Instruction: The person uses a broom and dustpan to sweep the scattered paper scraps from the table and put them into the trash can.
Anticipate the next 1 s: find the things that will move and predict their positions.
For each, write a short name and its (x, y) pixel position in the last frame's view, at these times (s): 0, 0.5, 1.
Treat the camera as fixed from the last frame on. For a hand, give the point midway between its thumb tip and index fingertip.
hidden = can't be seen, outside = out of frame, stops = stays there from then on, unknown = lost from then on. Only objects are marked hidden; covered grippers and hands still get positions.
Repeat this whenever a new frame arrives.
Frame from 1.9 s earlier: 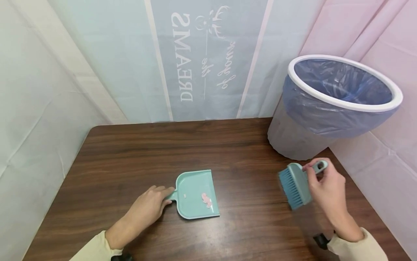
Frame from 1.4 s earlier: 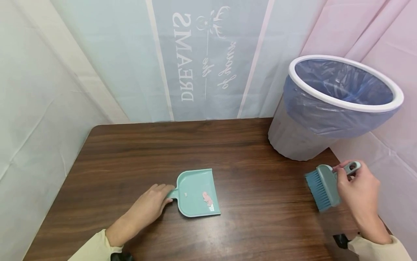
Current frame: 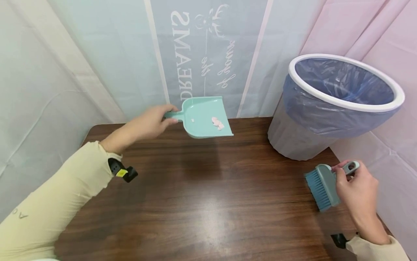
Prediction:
mint green dustpan: (205, 117) (225, 82) (254, 58)
pink paper scraps: (217, 123) (239, 91) (269, 66)
left hand: (180, 117) (199, 79) (226, 52)

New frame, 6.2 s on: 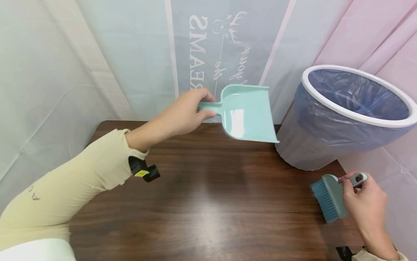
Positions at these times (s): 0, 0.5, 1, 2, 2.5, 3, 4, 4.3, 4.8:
mint green dustpan: hidden (212, 151) (205, 183) (209, 189) stops
small teal hand brush: hidden (332, 197) (331, 197) (323, 193) (280, 175) (241, 184) (216, 189) stops

